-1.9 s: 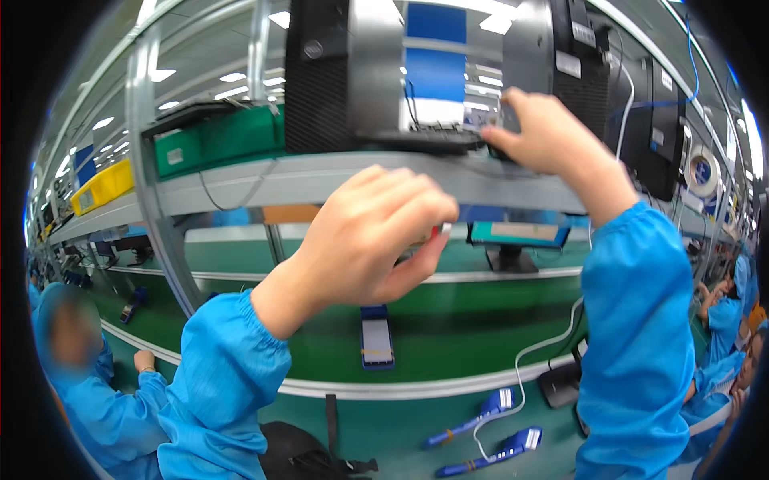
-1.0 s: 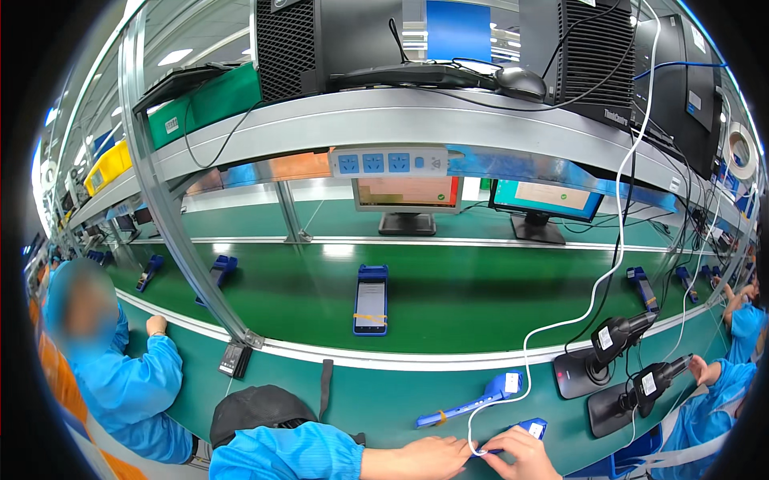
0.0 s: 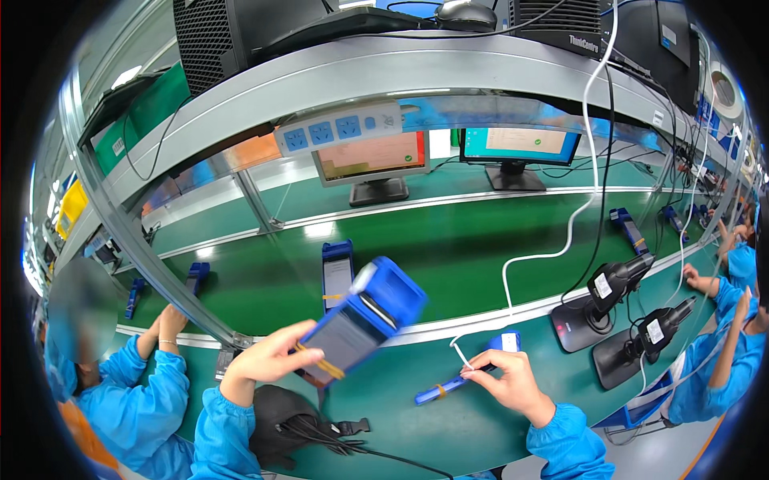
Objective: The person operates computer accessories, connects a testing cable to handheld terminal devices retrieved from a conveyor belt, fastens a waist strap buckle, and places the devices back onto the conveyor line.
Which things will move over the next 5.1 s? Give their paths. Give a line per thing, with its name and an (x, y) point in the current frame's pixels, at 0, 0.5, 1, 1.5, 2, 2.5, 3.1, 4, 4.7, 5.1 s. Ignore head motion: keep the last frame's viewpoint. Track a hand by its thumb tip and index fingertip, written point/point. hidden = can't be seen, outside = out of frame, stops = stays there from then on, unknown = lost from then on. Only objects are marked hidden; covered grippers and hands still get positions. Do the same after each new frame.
blue handheld terminal: (358, 322) (280, 273) (275, 280) (254, 282) stops
blue handheld terminal: (466, 377) (466, 377) (466, 377) (472, 373) (504, 357) (547, 333) (492, 386) (469, 405) stops
blue handheld terminal: (338, 274) (338, 274) (338, 274) (333, 272) (368, 276) (436, 309) (458, 343) (459, 357) stops
white testing cable: (583, 206) (606, 210) (594, 202) (580, 212) (565, 210) (590, 211) (592, 205) (596, 202) stops
left hand: (323, 355)/(336, 336) (275, 290)/(276, 282) (269, 291)/(270, 289) (323, 299)/(309, 288) (339, 301)/(330, 284) (383, 342)/(382, 317) (418, 364)/(430, 342) (413, 392)/(420, 364) (437, 420)/(437, 407) (437, 420)/(438, 407)
right hand: (465, 375)/(468, 369) (463, 385)/(464, 379) (465, 386)/(466, 381) (442, 401)/(457, 378) (465, 382)/(480, 362) (511, 354)/(530, 334) (458, 403)/(477, 386) (439, 415)/(453, 410) (449, 410)/(460, 409) (448, 408)/(458, 409)

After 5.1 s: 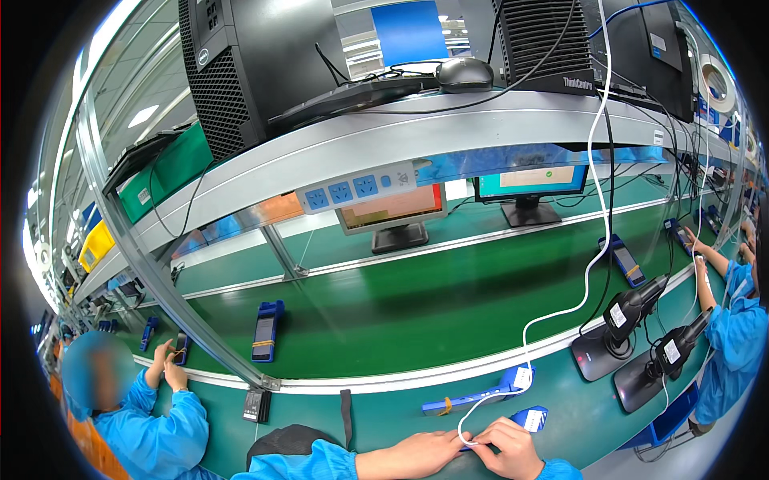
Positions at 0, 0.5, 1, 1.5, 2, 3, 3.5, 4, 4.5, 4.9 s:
blue handheld terminal: (487, 438) (486, 438) (486, 438) (484, 440) (425, 429) (352, 330) (322, 339) stops
blue handheld terminal: (479, 396) (479, 396) (479, 396) (479, 396) (479, 396) (479, 396) (475, 399) (495, 391) (547, 370) (566, 364)
white testing cable: (604, 244) (607, 242) (608, 241) (608, 242) (611, 239) (579, 229) (594, 209) (590, 214) (599, 221) (589, 228)
left hand: (462, 455)/(462, 443) (463, 454)/(462, 444) (463, 455)/(463, 443) (464, 454)/(464, 443) (373, 426)/(392, 408) (346, 338)/(334, 328) (431, 461)/(432, 437) (456, 449)/(453, 441) stops
right hand: (471, 444)/(481, 444) (472, 444)/(479, 445) (473, 445)/(480, 445) (474, 446)/(480, 444) (488, 380)/(494, 379) (468, 399)/(471, 396) (451, 411)/(468, 386) (471, 402)/(485, 383) (515, 386)/(534, 367) (529, 380)/(549, 359)

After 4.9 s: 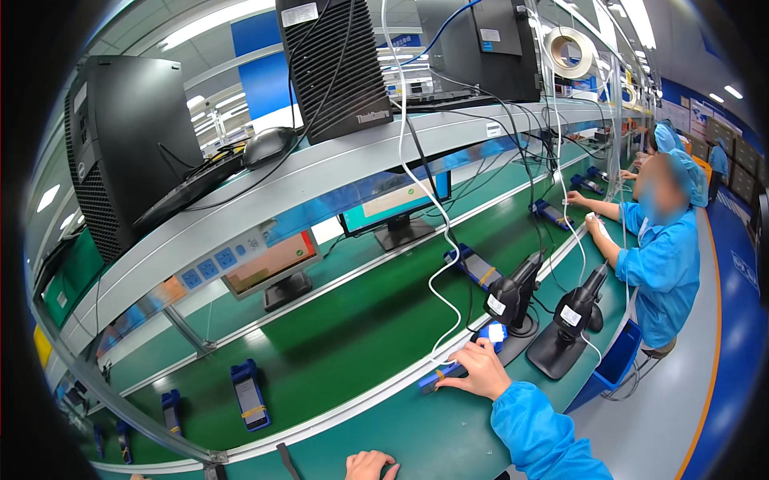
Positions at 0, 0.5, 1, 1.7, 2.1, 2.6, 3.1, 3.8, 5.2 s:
blue handheld terminal: (464, 362) (440, 385) (416, 414) hidden hidden (409, 426) (408, 425) (432, 391) (408, 426)
white testing cable: (447, 234) (457, 228) (425, 243) (406, 304) stops
black computer mouse: (268, 146) (268, 146) (268, 146) (268, 146) (268, 146) (268, 146) (268, 146) (268, 146) (302, 134)
black ThinkCentre computer tower: (334, 62) (334, 62) (334, 62) (334, 62) (337, 36) (334, 36) (351, 39) (365, 84) (365, 84)
left hand: (396, 468)/(391, 464) (400, 466)/(395, 463) (390, 466)/(380, 471) (386, 440)/(387, 431) (389, 439)/(389, 430) (392, 441)/(391, 431) (391, 442)/(392, 433) (391, 441)/(392, 432) (397, 442)/(393, 429)
right hand: (440, 386)/(451, 361) (425, 408)/(433, 383) (398, 447)/(405, 421) (416, 291)/(429, 262) (316, 138)/(413, 63) (316, 131)/(404, 69) (348, 119)/(423, 65) (351, 168)/(369, 147) (299, 138)/(303, 116)

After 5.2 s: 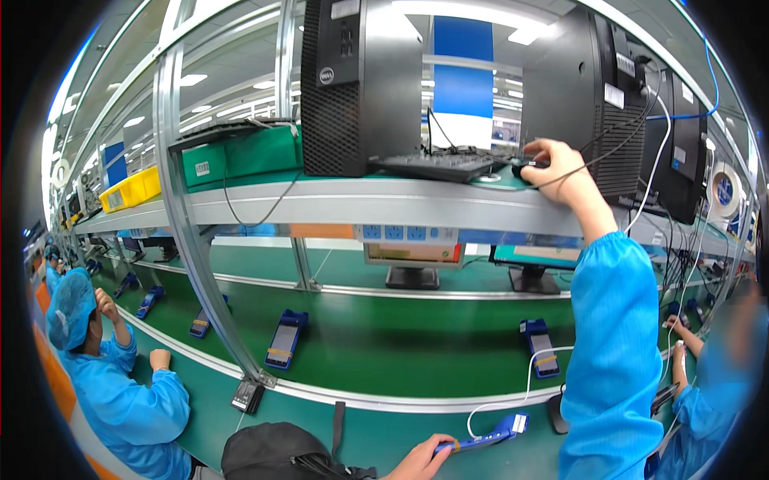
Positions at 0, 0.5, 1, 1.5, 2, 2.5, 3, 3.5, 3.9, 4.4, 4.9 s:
blue handheld terminal: (481, 440) (481, 439) (481, 440) (484, 440) (483, 440) (483, 440) (483, 439) (488, 436) (487, 434) (447, 371) (402, 344)
white testing cable: (628, 228) (628, 228) (628, 228) (628, 228) (628, 228) (628, 228) (628, 228) (628, 228) (602, 311) (618, 311) (592, 305)
left hand: (451, 450)/(453, 439) (448, 451)/(450, 441) (448, 452)/(451, 442) (449, 454)/(453, 443) (448, 453)/(452, 441) (449, 454)/(453, 442) (452, 453)/(455, 438) (467, 456)/(467, 438) (467, 448)/(461, 440) (437, 390)/(435, 380) (398, 347)/(397, 345)
right hand: (525, 170)/(529, 151) (524, 164)/(532, 149) (526, 160)/(525, 146) (519, 163)/(526, 153) (524, 168)/(528, 152) (524, 166)/(530, 153) (539, 162)/(548, 145) (482, 445)/(485, 432) (470, 438)/(472, 437) (500, 423)/(511, 424) (482, 422)/(489, 423)

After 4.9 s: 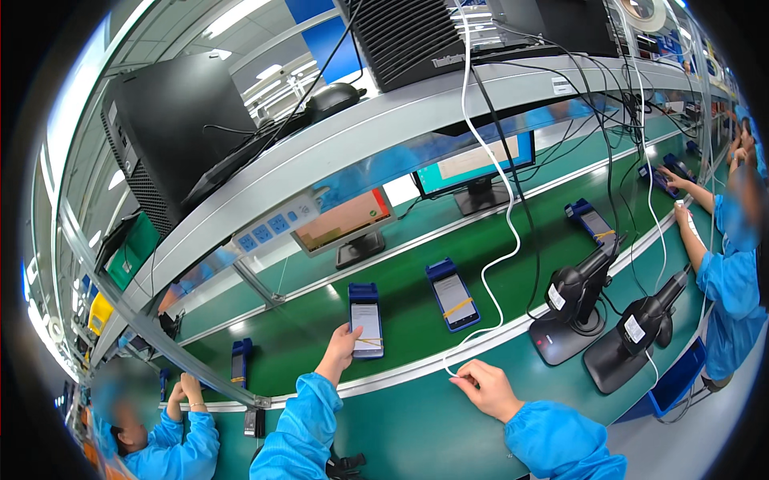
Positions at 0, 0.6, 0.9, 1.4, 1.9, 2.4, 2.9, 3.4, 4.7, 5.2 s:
blue handheld terminal: (365, 320) (347, 330) stops
blue handheld terminal: (452, 295) (452, 295) (439, 297) (406, 427) (390, 448) (406, 419) (407, 416) (390, 420) (454, 379) (416, 410)
white testing cable: (509, 210) (521, 209) (535, 207) (543, 200) (503, 201) (511, 157) (524, 178) (521, 212) (560, 180) (518, 182)
left hand: (361, 325)/(363, 322) (412, 316)/(409, 315) (438, 304)/(430, 302) (426, 409)/(424, 395) (427, 426)/(423, 407) (430, 462)/(418, 425) (427, 461)/(419, 424) (436, 472)/(430, 440) (452, 468)/(451, 448) (448, 463)/(434, 439)
right hand: (452, 380)/(461, 378) (452, 379)/(458, 377) (461, 368)/(466, 368) (442, 376)/(444, 372) (432, 404)/(434, 400) (445, 416)/(444, 412) (442, 417)/(439, 413) (425, 425)/(426, 404) (466, 394)/(479, 372) (431, 433)/(434, 414)

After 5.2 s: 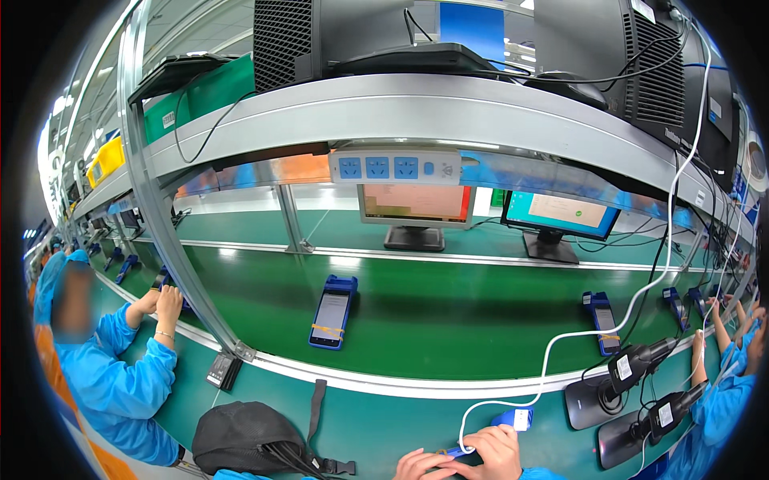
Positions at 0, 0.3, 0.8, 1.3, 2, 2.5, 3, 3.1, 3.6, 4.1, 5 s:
blue handheld terminal: (483, 440) (483, 440) (483, 440) (483, 441) (482, 441) (479, 442) (480, 441) (480, 441) (480, 439) (433, 370) (392, 311)
white testing cable: (667, 258) (670, 260) (672, 263) (671, 263) (666, 264) (663, 264) (663, 264) (663, 264) (665, 262) (664, 276) (635, 272)
left hand: outside/(453, 470) outside/(458, 469) outside/(456, 465) outside/(457, 465) outside/(455, 458) (452, 464)/(450, 450) (455, 460)/(450, 448) (456, 459)/(447, 451) (452, 459)/(448, 449) (422, 385)/(418, 376) (390, 315)/(383, 305)
right hand: (448, 463)/(464, 445) (450, 467)/(467, 442) (451, 464)/(469, 442) (453, 458)/(471, 444) (464, 455)/(473, 440) (468, 446)/(475, 443) (469, 445)/(472, 444) (469, 444)/(471, 444) (490, 436)/(495, 428) (479, 442)/(486, 443) (471, 424)/(477, 423)

